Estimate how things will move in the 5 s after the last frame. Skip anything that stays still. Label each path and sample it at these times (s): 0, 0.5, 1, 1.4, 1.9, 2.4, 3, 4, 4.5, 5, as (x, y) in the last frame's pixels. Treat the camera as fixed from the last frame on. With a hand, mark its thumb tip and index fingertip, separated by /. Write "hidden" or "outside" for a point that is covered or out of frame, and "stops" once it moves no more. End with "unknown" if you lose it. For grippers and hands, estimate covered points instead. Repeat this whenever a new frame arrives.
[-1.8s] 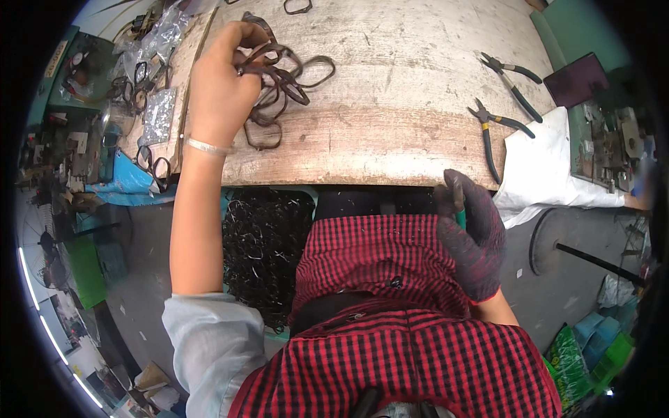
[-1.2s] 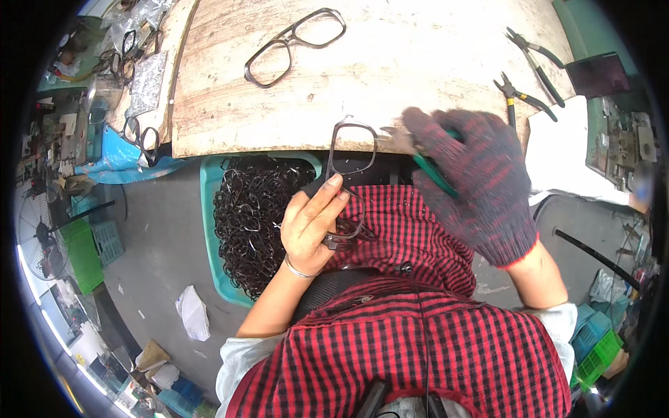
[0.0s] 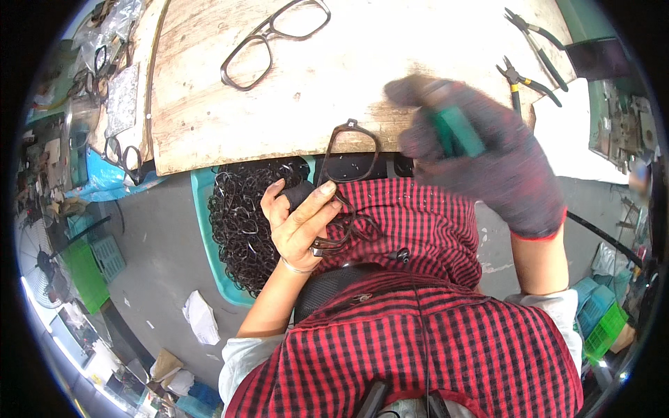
green-handled cutting pliers: (450, 123) (437, 183) (407, 151) (353, 125) (347, 143) (419, 121) (413, 129) (405, 107) (445, 137) (381, 133)
bunch of dark eyeglass frames: (337, 217) (254, 101) (337, 229) (329, 228) (328, 240) outside outside outside (347, 230) (330, 230)
dark brown eyeglass frame: (274, 39) (286, 26) (331, 187) (334, 186) (331, 181) hidden hidden hidden hidden hidden
left hand: (331, 209)/(333, 207) (257, 25)/(255, 21) (327, 202)/(329, 191) (325, 203)/(328, 196) (320, 203)/(317, 181) outside outside outside (373, 209)/(379, 179) (365, 200)/(367, 196)
right hand: (453, 155)/(414, 79) (432, 227)/(410, 161) (426, 165)/(401, 106) (389, 128)/(345, 94) (380, 155)/(371, 119) (427, 131)/(434, 87) (431, 127)/(427, 88) (421, 119)/(427, 78) (445, 154)/(449, 98) (413, 132)/(371, 101)

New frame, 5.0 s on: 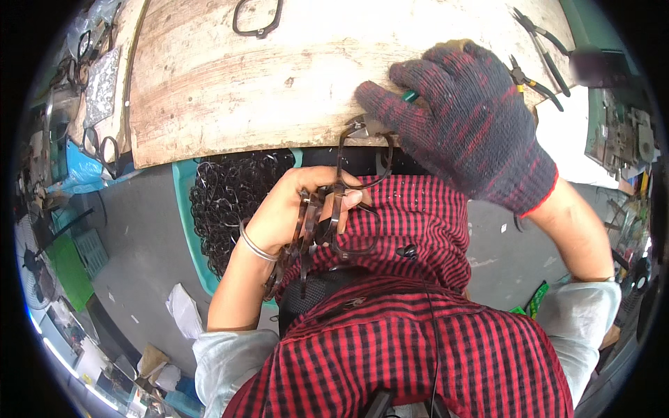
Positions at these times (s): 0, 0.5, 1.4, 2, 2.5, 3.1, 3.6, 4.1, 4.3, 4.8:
green-handled cutting pliers: (378, 125) (375, 126) (418, 192) (403, 138) (333, 120) (450, 162) (469, 189) (437, 213) (461, 202) (347, 131)
bunch of dark eyeglass frames: (319, 228) (319, 225) (231, 42) (312, 229) (314, 227) (231, 252) hidden hidden hidden hidden
dark brown eyeglass frame: outside outside outside outside outside outside outside outside (331, 106) (328, 198)
dark brown eyeglass frame: (257, 14) (257, 14) outside (314, 170) (327, 181) hidden hidden hidden hidden hidden
left hand: (357, 196)/(358, 192) (355, 208)/(361, 194) outside (301, 209)/(300, 193) (313, 210)/(307, 196) (215, 242)/(208, 227) (213, 216)/(209, 192) outside (330, 115)/(348, 91) (316, 203)/(329, 191)
right hand: (412, 126)/(369, 91) (417, 117)/(366, 90) (459, 172)/(387, 156) (413, 145)/(386, 82) (360, 116)/(310, 81) (446, 182)/(432, 117) (464, 198)/(429, 167) (432, 255)/(419, 193) (452, 225)/(444, 159) (389, 132)/(335, 96)

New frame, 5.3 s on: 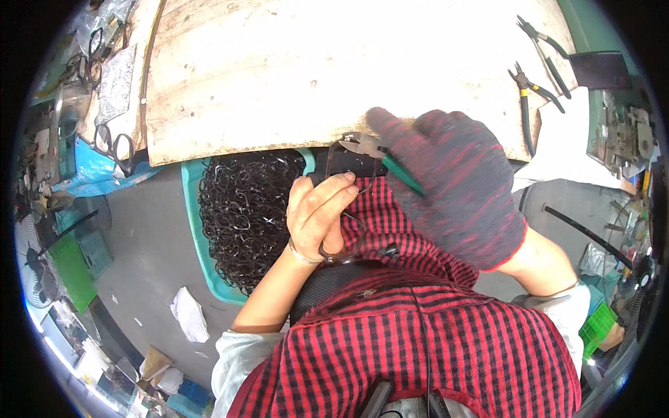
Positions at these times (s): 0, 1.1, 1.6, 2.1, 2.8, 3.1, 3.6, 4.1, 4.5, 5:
green-handled cutting pliers: (385, 157) (485, 164) (365, 135) (372, 157) (446, 166) (436, 205) (391, 124) (368, 129) (473, 165) (493, 211)
dark brown eyeglass frame: hidden (268, 85) (339, 193) (341, 192) hidden hidden hidden hidden hidden hidden
dark brown eyeglass frame: (328, 5) (328, 5) (328, 5) (328, 5) (328, 5) outside (358, 186) (352, 181) (318, 182) hidden
left hand: (334, 203)/(347, 190) (281, 87)/(294, 94) (338, 178)/(354, 190) (344, 177)/(364, 188) (311, 72)/(308, 61) (348, 22)/(321, 24) (349, 178)/(352, 210) (349, 180)/(361, 206) (317, 194)/(322, 191) (237, 240)/(233, 218)
right hand: (401, 170)/(385, 110) (495, 219)/(443, 141) (397, 138)/(353, 101) (404, 171)/(376, 115) (440, 201)/(436, 123) (436, 216)/(431, 152) (423, 139)/(394, 96) (404, 159)/(400, 110) (496, 185)/(435, 140) (495, 230)/(472, 185)

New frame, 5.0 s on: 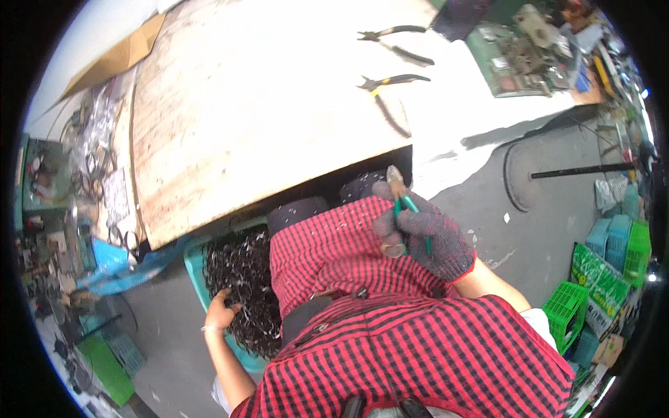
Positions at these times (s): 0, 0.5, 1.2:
green-handled cutting pliers: (402, 202) (389, 112) (508, 204)
yellow and black pliers: (383, 89) (383, 89) (516, 162)
left hand: (238, 304)/(232, 288) (325, 90)/(328, 88) (387, 60)/(393, 46)
right hand: (403, 215)/(380, 190) (389, 114)/(392, 96) (511, 188)/(495, 165)

